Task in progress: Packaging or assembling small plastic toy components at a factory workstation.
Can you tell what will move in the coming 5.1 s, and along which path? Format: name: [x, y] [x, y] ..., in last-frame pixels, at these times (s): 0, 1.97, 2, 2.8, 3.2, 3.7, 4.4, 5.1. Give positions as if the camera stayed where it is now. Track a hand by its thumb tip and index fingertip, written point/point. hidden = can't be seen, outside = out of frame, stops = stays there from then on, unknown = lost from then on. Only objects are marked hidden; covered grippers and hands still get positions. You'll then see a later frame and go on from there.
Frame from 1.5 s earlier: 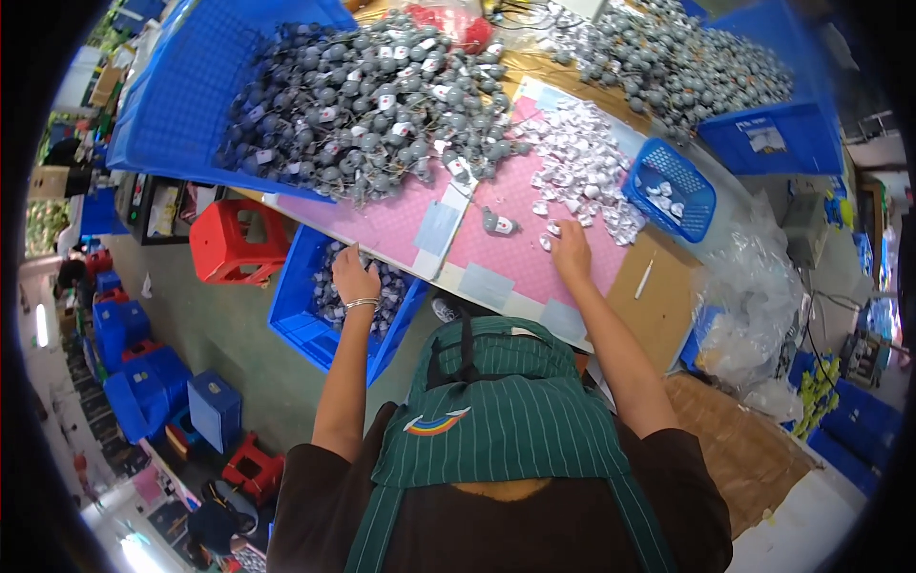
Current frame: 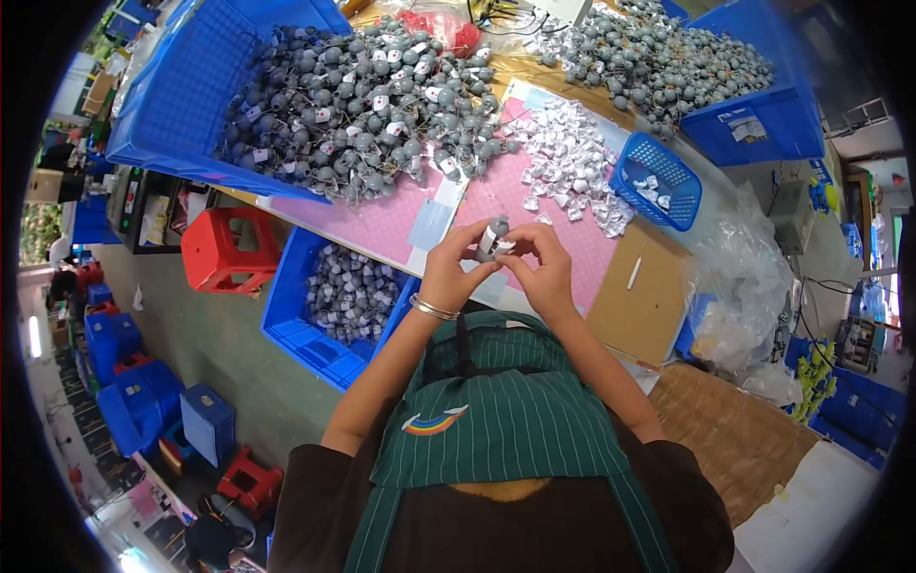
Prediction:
grey toy mouse: [492, 239] [509, 258] [509, 257] [505, 259] [496, 248] [500, 249] [500, 260] hidden
small white plastic shell: [505, 246] [523, 263] [523, 263] [525, 268] [517, 253] [520, 256] [503, 261] hidden
left hand: [498, 265]/[491, 222] [504, 280]/[507, 248] [505, 281]/[506, 248] [503, 280]/[504, 249] [497, 274]/[491, 236] [500, 278]/[494, 238] [495, 285]/[495, 253] [367, 246]/[359, 227]
right hand: [505, 257]/[512, 238] [523, 262]/[530, 258] [523, 262]/[530, 259] [519, 260]/[525, 256] [519, 262]/[517, 238] [515, 266]/[521, 246] [496, 271]/[502, 248] [547, 246]/[557, 232]

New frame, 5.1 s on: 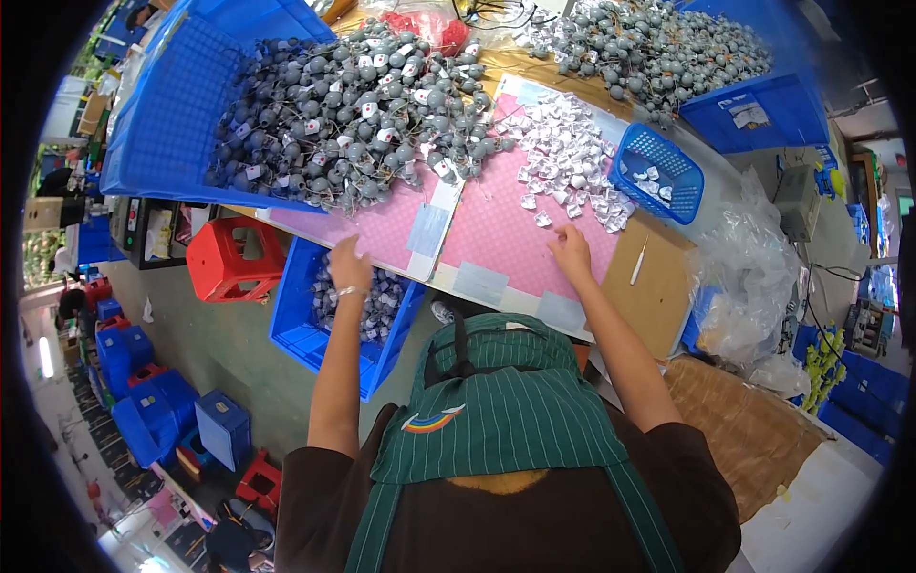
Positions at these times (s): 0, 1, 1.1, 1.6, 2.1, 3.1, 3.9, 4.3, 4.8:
grey toy mouse: [442, 168] [439, 166] [454, 166] [496, 226] [499, 245] [385, 268] hidden hidden hidden
small white plastic shell: [542, 219] [534, 241] [536, 240] [521, 229] [512, 247] [388, 264] hidden hidden hidden
grey toy mouse: hidden hidden hidden [487, 166] [487, 166] [487, 166] [491, 142] [466, 157] [483, 246]
small white plastic shell: [528, 202] [528, 202] [528, 202] [528, 202] [528, 202] [528, 202] [543, 238] [540, 221] [507, 245]
left hand: [367, 255]/[358, 237] [436, 181]/[439, 178] [452, 183]/[458, 173] [492, 235]/[490, 210] [492, 255]/[493, 227] [394, 280]/[385, 259] [484, 163]/[485, 160] [469, 167]/[462, 153] [490, 267]/[484, 233]
right hand: [547, 245]/[557, 230] [529, 245]/[529, 241] [530, 247]/[531, 241] [520, 235]/[524, 216] [510, 254]/[516, 238] [504, 252]/[510, 242] [539, 232]/[542, 237] [541, 225]/[535, 220] [502, 256]/[504, 237]

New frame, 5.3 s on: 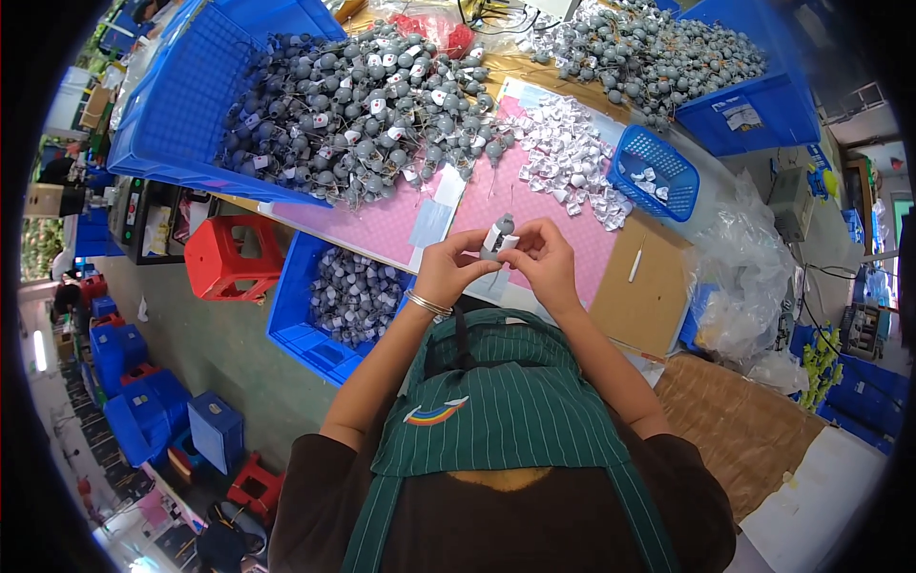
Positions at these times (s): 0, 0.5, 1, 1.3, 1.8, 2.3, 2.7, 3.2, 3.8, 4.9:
grey toy mouse: [499, 238] [497, 255] [369, 272] hidden hidden hidden hidden hidden hidden hidden
small white plastic shell: [510, 242] [498, 255] [368, 272] hidden hidden hidden hidden hidden hidden hidden
grey toy mouse: hidden hidden hidden hidden [355, 143] [447, 224] [468, 253] [458, 255] [471, 238] [477, 242]
small white plastic shell: hidden hidden hidden hidden hidden [535, 206] [517, 215] [498, 225] [487, 246] [489, 243]
left hand: [494, 266]/[490, 233] [493, 276]/[497, 254] [380, 279]/[369, 269] [356, 202]/[352, 182] [372, 167]/[373, 163] [456, 233]/[451, 224] [475, 270]/[466, 247] [468, 270]/[454, 250] [476, 256]/[467, 231] [493, 267]/[476, 233]
right hand: [504, 255]/[514, 233] [495, 263]/[500, 242] [504, 254]/[510, 244] [544, 232]/[550, 224] [561, 206]/[563, 198] [555, 220]/[555, 208] [522, 218]/[523, 209] [503, 227]/[506, 223] [488, 255]/[485, 237] [481, 254]/[494, 230]

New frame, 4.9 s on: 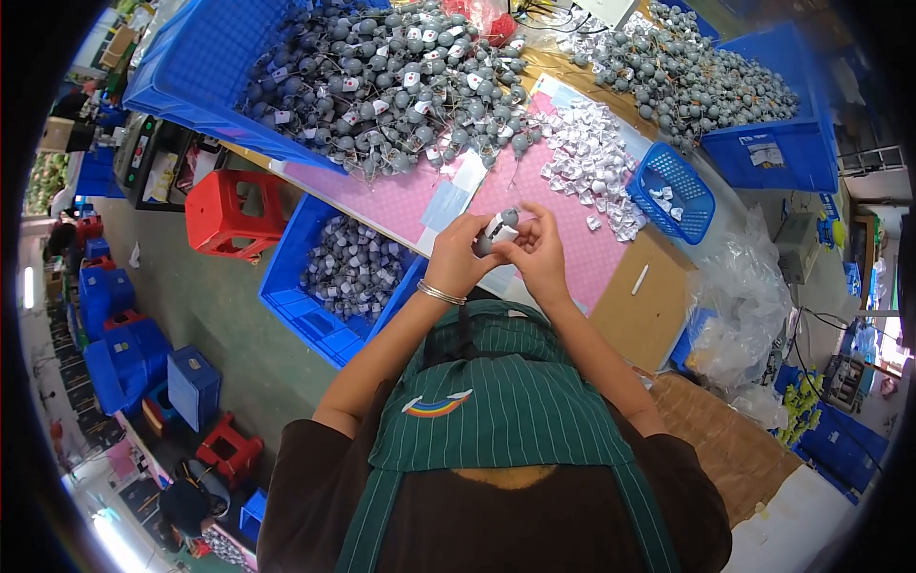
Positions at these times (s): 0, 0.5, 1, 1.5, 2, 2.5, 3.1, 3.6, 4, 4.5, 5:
grey toy mouse: [497, 231] [495, 236] [375, 222] hidden hidden hidden hidden hidden hidden hidden hidden
small white plastic shell: [508, 233] [495, 235] [376, 222] hidden hidden hidden hidden hidden hidden hidden hidden
grey toy mouse: hidden hidden hidden [485, 134] [480, 154] [501, 211] [508, 223] [512, 230] [505, 236] hidden hidden
small white plastic shell: [593, 223] [593, 223] [593, 223] [589, 229] [572, 216] [531, 213] [520, 222] [520, 233] [508, 233] hidden hidden
left hand: [508, 257]/[497, 221] [496, 259]/[492, 231] [383, 227]/[376, 212] [482, 151]/[480, 150] [494, 165]/[481, 147] [514, 233]/[499, 206] [518, 249]/[508, 215] [516, 250]/[511, 217] [511, 258]/[506, 226] [383, 250]/[376, 232] [525, 150]/[517, 145]
right hand: [499, 242]/[515, 221] [486, 239]/[496, 232] [575, 243]/[580, 240] [579, 238]/[587, 231] [577, 220]/[566, 216] [530, 222]/[530, 209] [517, 234]/[528, 222] [519, 243]/[529, 227] [502, 244]/[508, 227] [542, 245]/[548, 238] [610, 236]/[619, 229]

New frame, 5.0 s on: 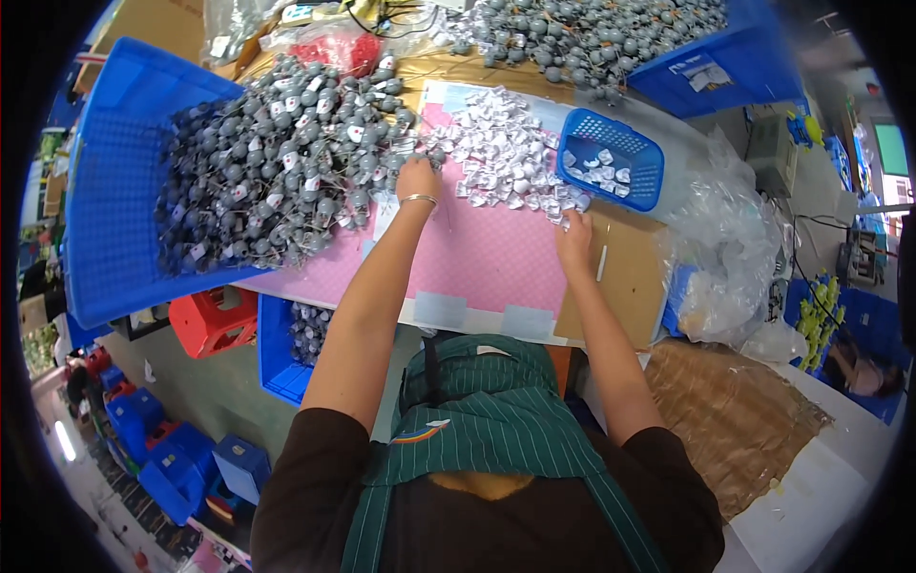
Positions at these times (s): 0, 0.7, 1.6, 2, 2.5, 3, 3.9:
grey toy mouse: [421, 158] [432, 228] [441, 276] [449, 286] [371, 317] hidden hidden
small white plastic shell: [565, 221] [515, 254] [456, 282] [451, 282] hidden hidden hidden
grey toy mouse: hidden [421, 212] [421, 212] [421, 212] [421, 212] [421, 212] [449, 282]
small white plastic shell: hidden hidden hidden hidden hidden [553, 208] [469, 279]
left hand: [435, 172]/[427, 169] [441, 236]/[430, 224] [450, 299]/[434, 265] [456, 313]/[444, 278] [380, 322]/[368, 302] [415, 233]/[400, 225] [455, 302]/[447, 262]
right hand: [557, 225]/[565, 214] [522, 251]/[518, 245] [450, 292]/[463, 263] [449, 292]/[457, 267] [467, 275]/[476, 258] [544, 215]/[563, 207] [469, 290]/[469, 275]

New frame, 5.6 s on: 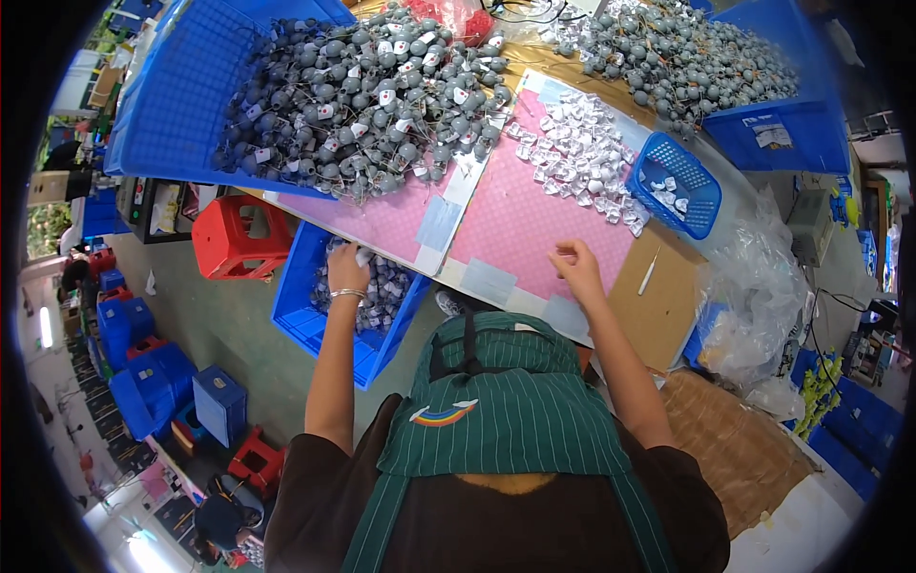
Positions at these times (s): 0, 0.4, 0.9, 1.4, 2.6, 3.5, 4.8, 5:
grey toy mouse: hidden [438, 141] [447, 134] [502, 216] [508, 242] [473, 268] hidden hidden
small white plastic shell: hidden [609, 216] [599, 231] [550, 226] [525, 249] [474, 267] hidden hidden
grey toy mouse: hidden hidden hidden hidden hidden hidden [470, 219] [490, 229]
small white plastic shell: hidden hidden hidden hidden hidden hidden [537, 234] [513, 245]
left hand: [363, 260]/[359, 242] [449, 161]/[452, 157] [447, 164]/[451, 158] [516, 235]/[507, 216] [518, 272]/[507, 239] [478, 292]/[472, 266] [482, 229]/[472, 216] [499, 245]/[490, 228]
right hand: [546, 256]/[554, 245] [605, 221]/[612, 213] [592, 235]/[601, 222] [537, 233]/[547, 217] [523, 258]/[532, 245] [488, 270]/[501, 239] [542, 236]/[542, 230] [516, 249]/[514, 240]

